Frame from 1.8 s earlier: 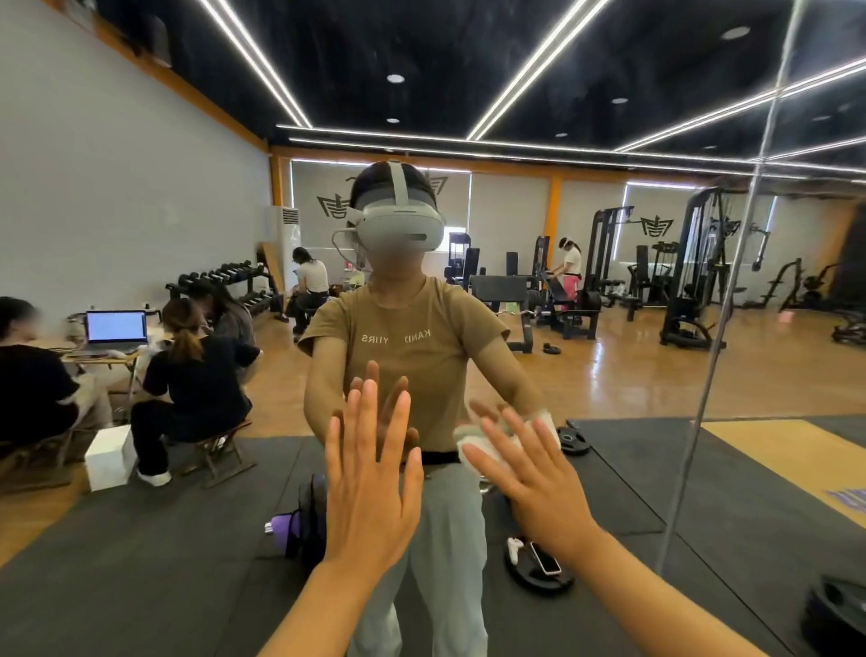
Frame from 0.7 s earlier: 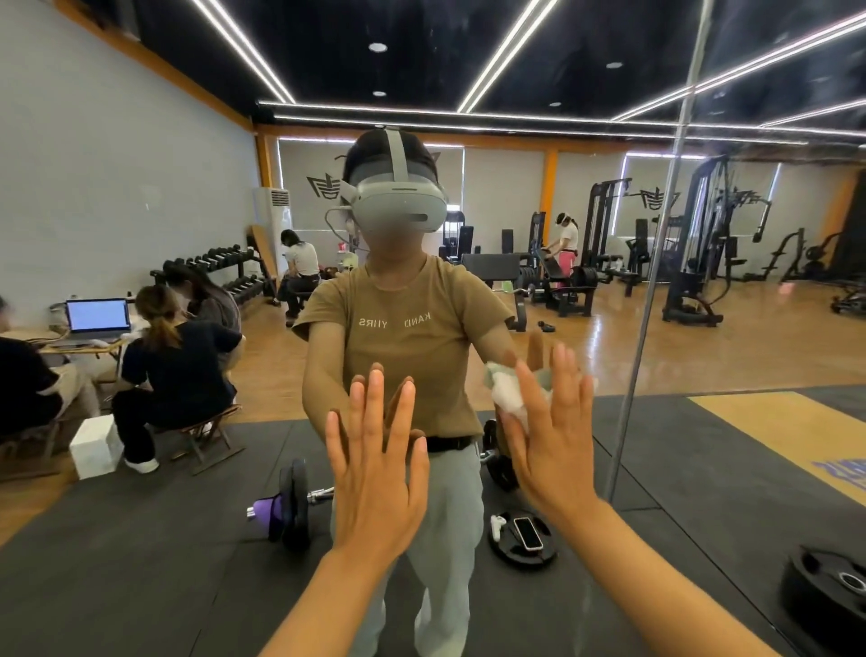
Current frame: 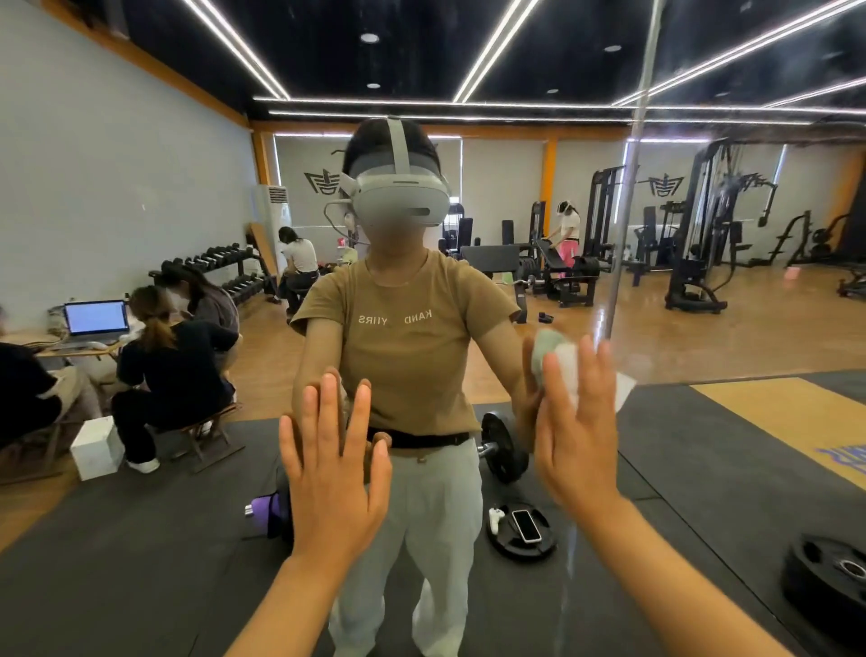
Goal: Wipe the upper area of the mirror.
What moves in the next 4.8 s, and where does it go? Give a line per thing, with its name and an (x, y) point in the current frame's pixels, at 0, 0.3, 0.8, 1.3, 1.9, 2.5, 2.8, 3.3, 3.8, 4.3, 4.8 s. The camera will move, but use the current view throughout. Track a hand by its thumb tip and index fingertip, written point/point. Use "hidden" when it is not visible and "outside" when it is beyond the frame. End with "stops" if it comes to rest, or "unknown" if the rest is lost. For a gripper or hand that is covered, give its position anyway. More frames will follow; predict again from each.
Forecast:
white tissue: (575, 374) (571, 423) (578, 239) (562, 429) (548, 428) (570, 349) (538, 519) (487, 465) (447, 474) (469, 367) (393, 493)
left hand: (377, 437)/(355, 376) (376, 436)/(352, 375) (376, 434)/(349, 377) (415, 456)/(399, 397) (395, 472)/(380, 420) (394, 491)/(380, 443) (368, 558)/(343, 519) (373, 559)/(345, 521) (375, 572)/(354, 542) (312, 567)/(286, 531) (286, 573)/(241, 544)
right hand: (548, 390)/(547, 349) (540, 441)/(539, 399) (538, 258)/(544, 199) (553, 448)/(522, 413) (512, 439)/(508, 404) (540, 366)/(540, 314) (511, 531)/(504, 492) (462, 485)/(443, 446) (409, 499)/(373, 493) (442, 378)/(428, 336) (347, 523)/(305, 504)

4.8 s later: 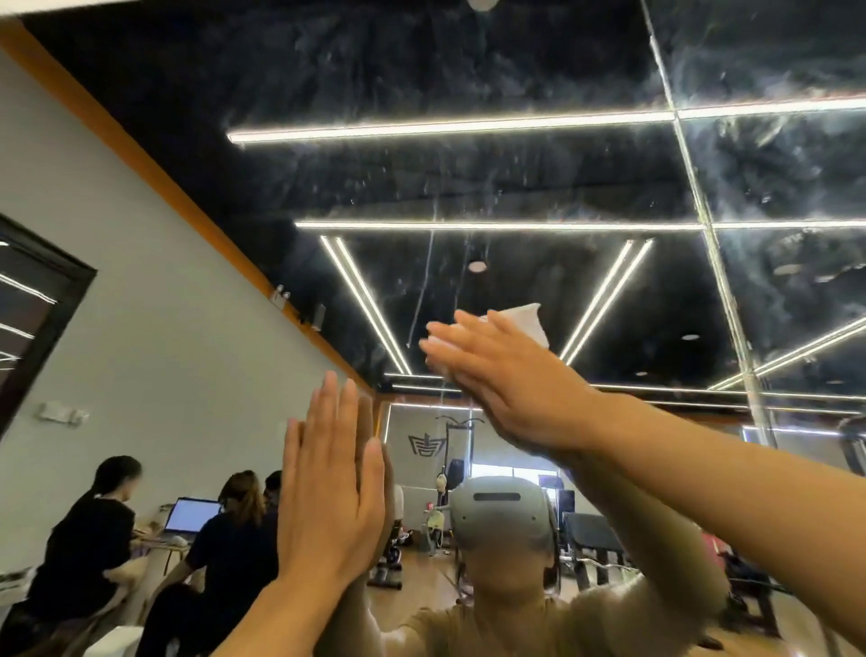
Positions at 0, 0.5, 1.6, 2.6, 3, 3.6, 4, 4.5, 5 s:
white tissue: (511, 326) (484, 261) (511, 221) (417, 366) (462, 209) (374, 510) (429, 313) (364, 618) (502, 353)
left hand: (378, 437)/(351, 377) (371, 444)/(347, 382) (366, 447)/(346, 386) (332, 484)/(312, 414) (327, 491)/(312, 416) (280, 520)/(280, 447) (276, 524)/(274, 448) (258, 540)/(259, 452) (326, 577)/(308, 474)
right hand: (459, 370)/(424, 336) (478, 259)/(464, 231) (508, 242)/(495, 181) (428, 410)/(370, 363) (444, 230)/(426, 176) (369, 588)/(295, 534) (416, 330)/(396, 286) outside/(278, 651) (493, 386)/(470, 322)

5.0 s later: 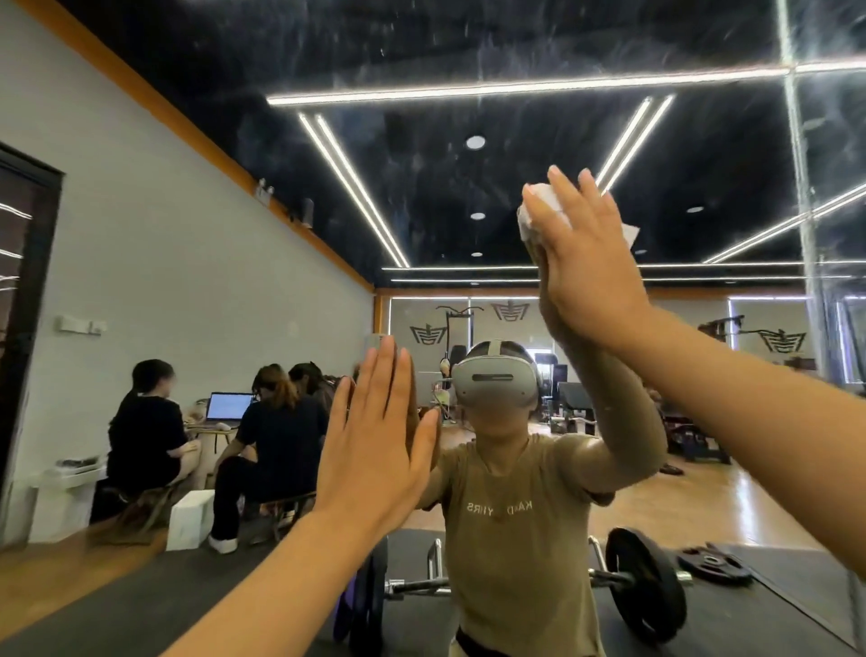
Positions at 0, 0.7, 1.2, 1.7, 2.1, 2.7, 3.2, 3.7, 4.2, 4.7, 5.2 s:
white tissue: (562, 217) (595, 269) (650, 439) (694, 275) (683, 546) (667, 316) (709, 537) (693, 343) (761, 458) (749, 290) (782, 550)
left hand: (430, 412)/(394, 337) (501, 468)/(483, 395) (531, 474)/(483, 394) (572, 491)/(482, 397) (580, 506)/(481, 397) (575, 504)/(485, 396) (589, 487)/(494, 404) (612, 457)/(548, 388) (641, 460)/(591, 393) (639, 462)/(589, 395) (651, 521)/(624, 437)
right hand: (550, 251)/(530, 186) (586, 305)/(554, 250) (656, 483)/(594, 441) (674, 309)/(666, 245) (698, 580)/(624, 528) (623, 331)/(651, 276) (660, 562)/(673, 490) (653, 370)/(664, 312) (730, 484)/(712, 420) (718, 307)/(719, 252) (739, 577)/(733, 498)

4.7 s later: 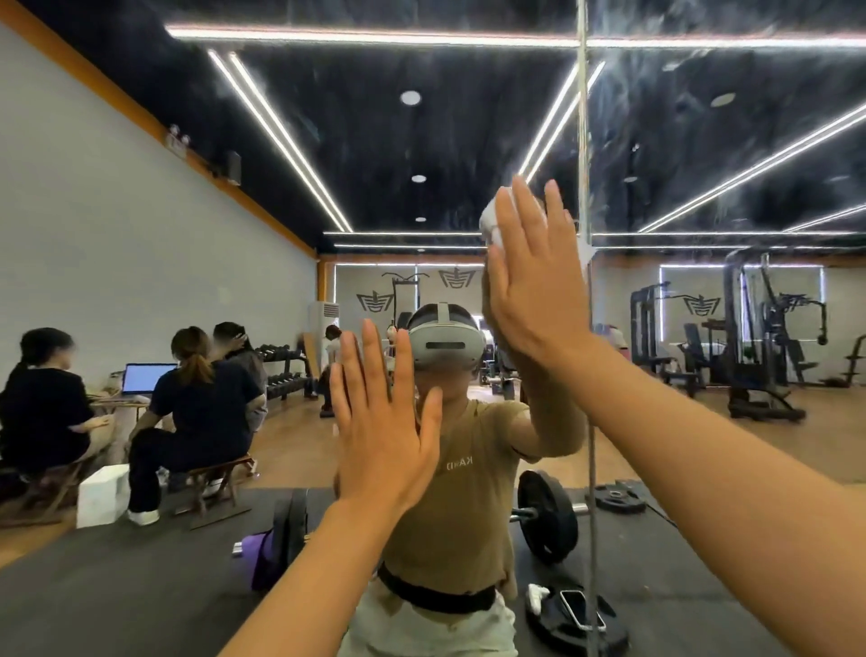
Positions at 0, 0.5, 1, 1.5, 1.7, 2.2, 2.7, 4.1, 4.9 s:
white tissue: (525, 226) (533, 451) (521, 450) (541, 631) (506, 441) outside (468, 310) (321, 496) (331, 432)
left hand: (430, 386)/(389, 327) (437, 436)/(415, 363) (379, 546)/(348, 474) (376, 568)/(349, 493) (377, 566)/(349, 493) (377, 571)/(350, 497) (368, 576)/(353, 499) (230, 605)/(220, 524) (204, 549)/(183, 482)
right hand: (497, 241)/(504, 191) (500, 476)/(503, 412) (496, 474)/(503, 419) (514, 648)/(494, 588) (479, 459)/(482, 405) outside/(413, 653) (443, 326)/(470, 267) (305, 523)/(259, 486) (324, 458)/(270, 403)

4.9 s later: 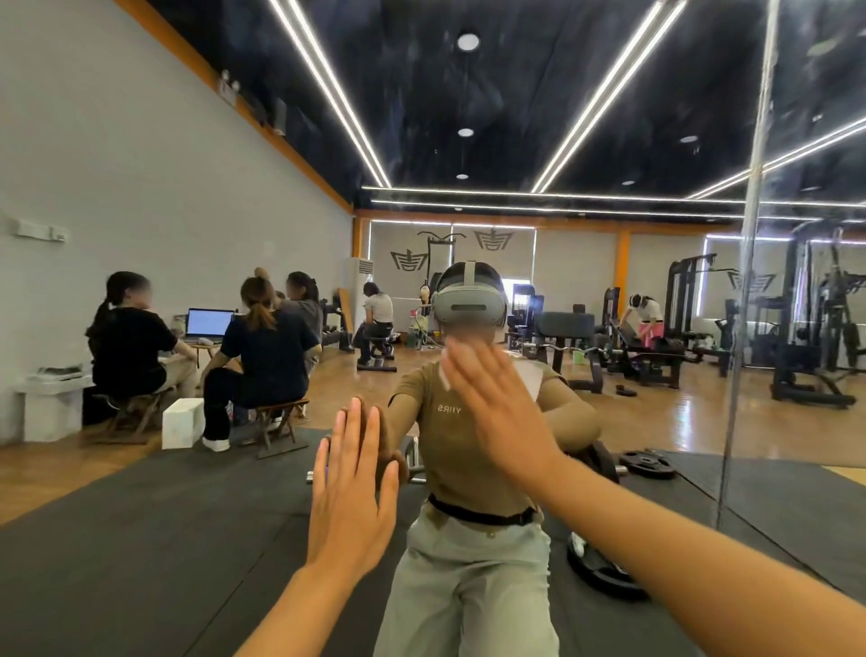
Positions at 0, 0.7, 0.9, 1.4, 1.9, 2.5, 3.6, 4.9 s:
white tissue: (498, 374) (478, 333) (431, 477) (456, 521) (528, 547) (631, 503) (619, 610) outside
left hand: (391, 461)/(368, 407) (352, 517)/(338, 454) (336, 534)/(322, 472) (372, 601)/(361, 533) (444, 588)/(422, 527) (520, 618)/(501, 555) outside/(472, 609) outside
right hand: (486, 396)/(450, 346) (448, 340)/(448, 292) (418, 501)/(382, 460) (446, 538)/(411, 509) (518, 573)/(497, 529) (628, 517)/(631, 477) (588, 636)/(602, 594) outside

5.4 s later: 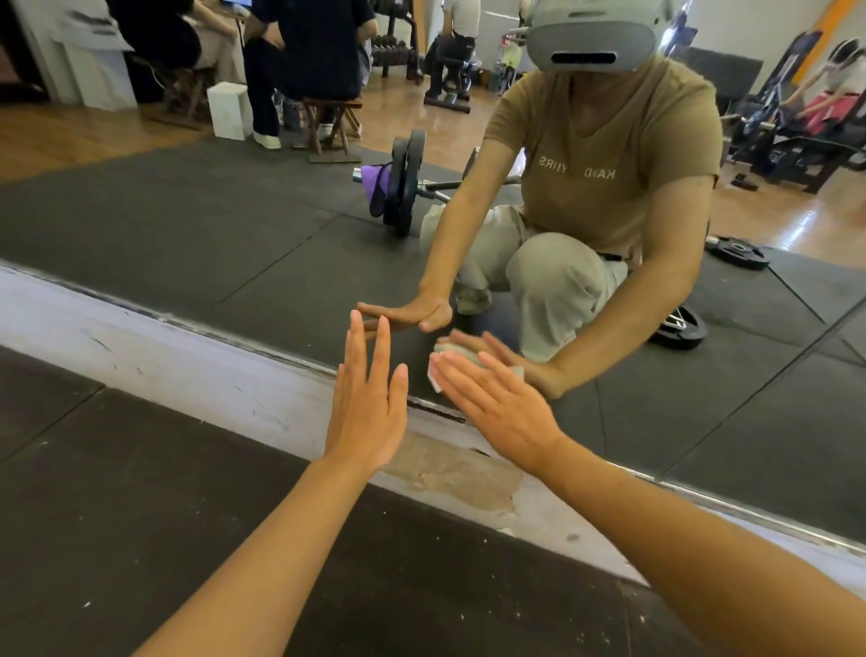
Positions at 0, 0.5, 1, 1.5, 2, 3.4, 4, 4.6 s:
white tissue: (467, 373) (568, 416) (665, 393) (666, 432) (548, 425) outside hidden hidden
left hand: (404, 365)/(382, 316) (473, 395)/(457, 343) (504, 408)/(495, 348) (513, 423)/(509, 364) (492, 420)/(485, 363) unknown
right hand: (477, 387)/(439, 357) (543, 436)/(560, 396) (659, 412)/(699, 372) (648, 446)/(682, 405) (538, 443)/(501, 408) outside unknown

